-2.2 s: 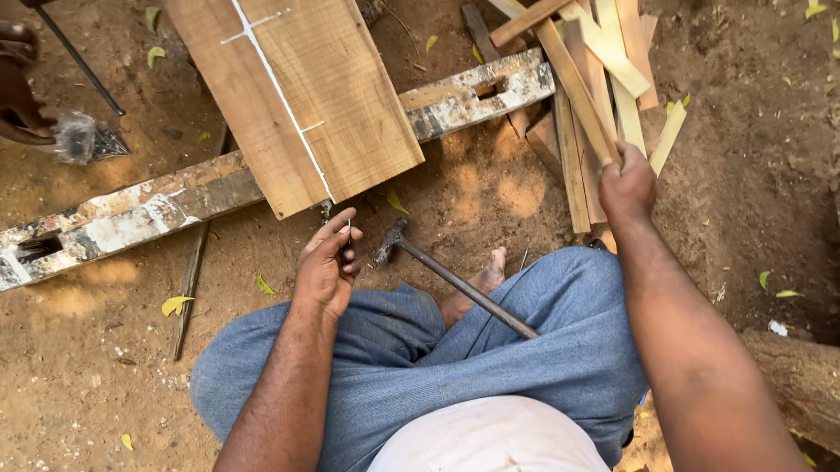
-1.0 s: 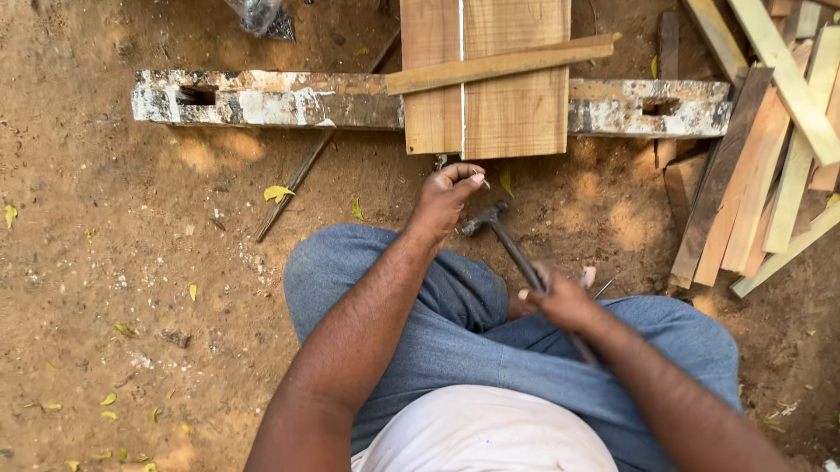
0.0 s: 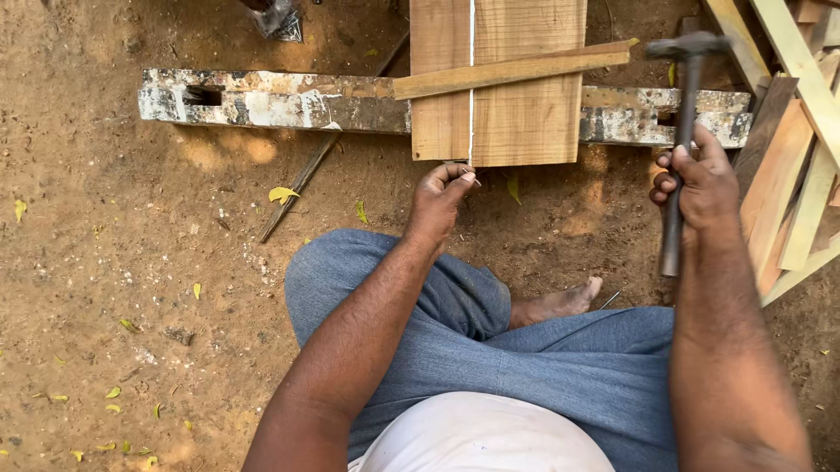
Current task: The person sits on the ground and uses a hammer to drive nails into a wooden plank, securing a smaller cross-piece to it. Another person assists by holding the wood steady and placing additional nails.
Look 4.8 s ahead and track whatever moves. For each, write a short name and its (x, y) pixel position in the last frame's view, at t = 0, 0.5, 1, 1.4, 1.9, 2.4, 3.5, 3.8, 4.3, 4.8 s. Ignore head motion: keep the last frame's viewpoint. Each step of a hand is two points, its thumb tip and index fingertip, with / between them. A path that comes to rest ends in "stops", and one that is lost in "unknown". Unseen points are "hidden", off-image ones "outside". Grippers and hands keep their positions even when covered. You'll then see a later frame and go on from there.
hammer with dark handle: (682, 142) (674, 145) (664, 169) (552, 197) (534, 123) (554, 118) (562, 132) (557, 135) (555, 106) (551, 115)
thin brown wooden strip: (512, 71) (504, 73) (488, 86) (491, 68) (484, 61) (480, 69) (476, 58) stops
handful of small metal nails: (472, 180) (470, 180) (470, 184) (465, 61) (467, 68) (468, 72) hidden hidden hidden hidden
left hand: (471, 176)/(471, 171) (469, 175)/(470, 170) (471, 170)/(468, 168) (476, 62)/(474, 57) (471, 61)/(471, 61) (468, 72)/(464, 72) (458, 74)/(445, 44) (454, 78)/(452, 59) stops
right hand: (673, 152)/(680, 123) (670, 159)/(676, 127) (639, 216)/(671, 183) (559, 238)/(544, 232) (543, 174)/(541, 150) (553, 176)/(554, 148) (564, 189)/(562, 162) (565, 175)/(554, 161) (552, 157)/(541, 139) (541, 155)/(532, 142)

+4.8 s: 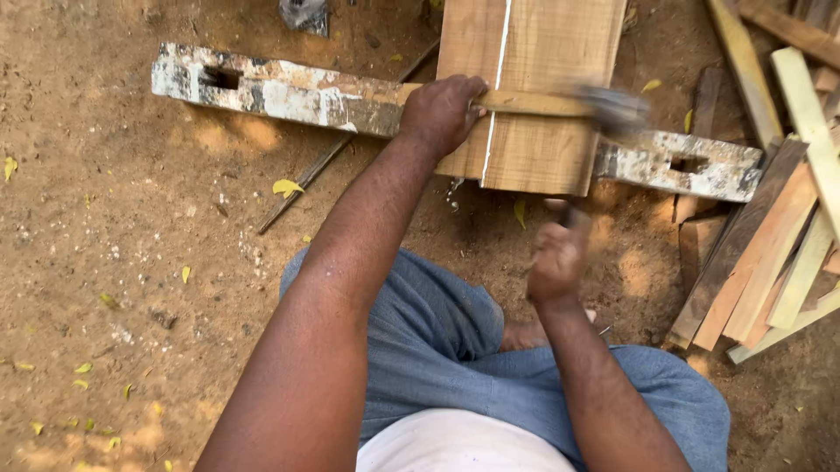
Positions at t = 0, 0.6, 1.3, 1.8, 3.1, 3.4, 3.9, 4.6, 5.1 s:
hammer with dark handle: (584, 184) (579, 132) (554, 162) (692, 363) (687, 444) (655, 451) (633, 385) (638, 342) (570, 192)
thin brown wooden strip: (514, 102) (519, 95) (517, 94) (527, 106) (563, 274) (563, 274) (563, 274) (541, 144) (541, 136)
handful of small metal nails: hidden hidden hidden hidden hidden (523, 413) (506, 370) (501, 122) hidden
left hand: (484, 114)/(482, 94) (485, 107)/(485, 85) (489, 103)/(490, 88) (493, 99)/(496, 74) (532, 350)/(558, 346) (556, 411)/(576, 376) (509, 355)/(529, 334) (511, 128)/(509, 123) (516, 133)/(512, 124)
right hand: (562, 213)/(553, 195) (578, 193)/(568, 173) (575, 198)/(575, 188) (691, 396)/(710, 365) (652, 471)/(709, 449) outside/(708, 471) (636, 430)/(681, 403) (647, 389)/(659, 386) (588, 255)/(597, 219)

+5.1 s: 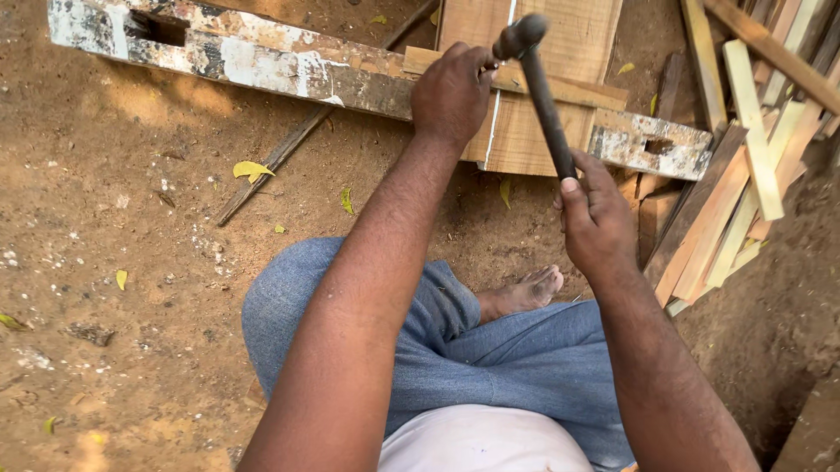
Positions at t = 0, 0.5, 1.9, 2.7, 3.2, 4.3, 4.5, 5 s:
hammer with dark handle: (551, 127) (547, 137) (548, 129) (630, 118) (612, 252) (648, 302) (643, 305) (622, 259)
thin brown wooden strip: (514, 79) (513, 96) (505, 104) (511, 87) (530, 69) stops
left hand: (489, 76)/(486, 66) (491, 86)/(485, 78) (430, 61)/(405, 66) (425, 51)/(405, 60) (381, 42)/(385, 51) (467, 20)/outside (481, 33)/(477, 21) (469, 71)/(464, 53)
right hand: (567, 186)/(571, 155) (567, 188)/(575, 152) (577, 169)/(581, 136) (594, 183)/(599, 149) (623, 298)/(634, 276) (646, 329)/(667, 319) (642, 331)/(663, 319) (625, 306)/(619, 318)

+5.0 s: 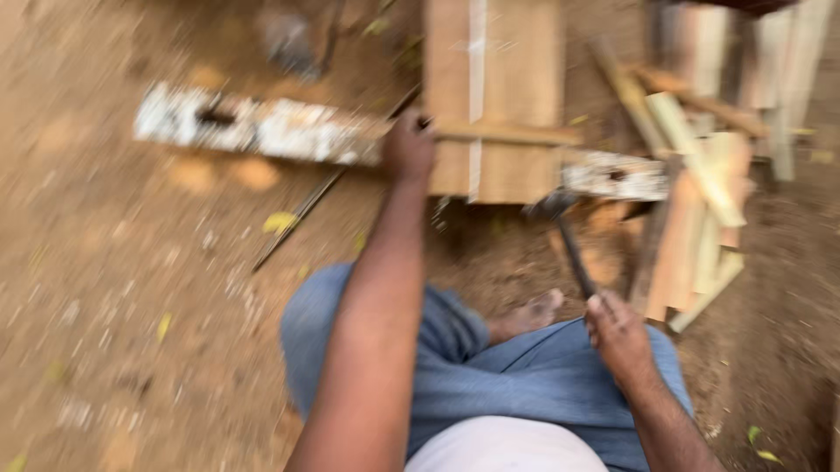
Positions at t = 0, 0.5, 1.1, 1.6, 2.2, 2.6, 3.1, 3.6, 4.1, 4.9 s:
hammer with dark handle: (577, 265) (483, 159) (472, 147) (469, 163) (469, 145) (569, 104) (460, 109) (528, 216) (599, 306) (596, 196)
handful of small metal nails: hidden hidden hidden hidden (327, 147) (339, 127) (345, 124) (342, 146) hidden hidden
left hand: (431, 135)/(426, 122) (433, 134)/(429, 129) (429, 132)/(425, 129) (429, 135)/(425, 132) (300, 121)/(318, 122) (315, 109)/(328, 112) (320, 109)/(322, 93) (325, 108)/(331, 105) (432, 114)/(432, 107) (503, 118)/(498, 114)
right hand: (589, 304)/(587, 318) (508, 207)/(503, 197) (497, 197)/(496, 170) (496, 198)/(497, 174) (492, 175)/(492, 162) (511, 155)/(513, 113) (494, 165)/(486, 146) (547, 241)/(540, 245) (610, 338)/(603, 329) (601, 236)/(591, 219)

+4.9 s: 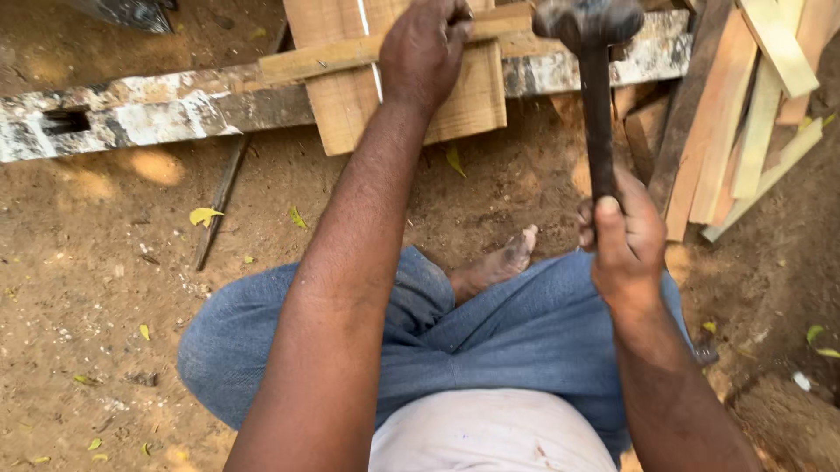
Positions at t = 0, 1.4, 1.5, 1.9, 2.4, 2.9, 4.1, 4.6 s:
hammer with dark handle: (598, 138) (717, 119) (717, 156) (660, 52) (551, 83) (595, 217) (576, 244) (586, 242)
left hand: (467, 27)/(457, 23) (393, 102)/(410, 65) (392, 104)/(410, 63) (382, 107)/(400, 62) (381, 106)/(395, 64) (377, 83)/(387, 57) (385, 127)/(386, 91) (239, 114)/(243, 102)
right hand: (602, 203)/(595, 170) (672, 167)/(686, 104) (629, 167)/(653, 110) (641, 118)/(648, 54) (560, 141)/(566, 104) (600, 262)/(599, 244) (581, 282)/(604, 264) (574, 268)/(602, 259)

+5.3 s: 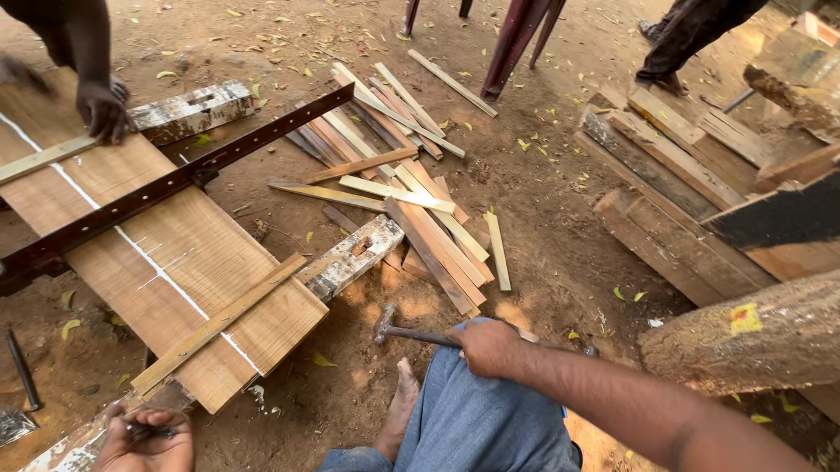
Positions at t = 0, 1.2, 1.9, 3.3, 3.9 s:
hammer with dark handle: (436, 338) (412, 319) (417, 316) (427, 314) (423, 312)
handful of small metal nails: (148, 430) (238, 393) (269, 366) (209, 400) (227, 373)
left hand: (122, 410)/(125, 399) (225, 388)/(224, 375) (257, 358)/(256, 345) (188, 388)/(186, 363) (206, 366)/(210, 350)
right hand: (466, 353)/(451, 341) (443, 339)/(440, 322) (452, 330)/(448, 307) (464, 329)/(461, 306) (460, 327)/(458, 305)

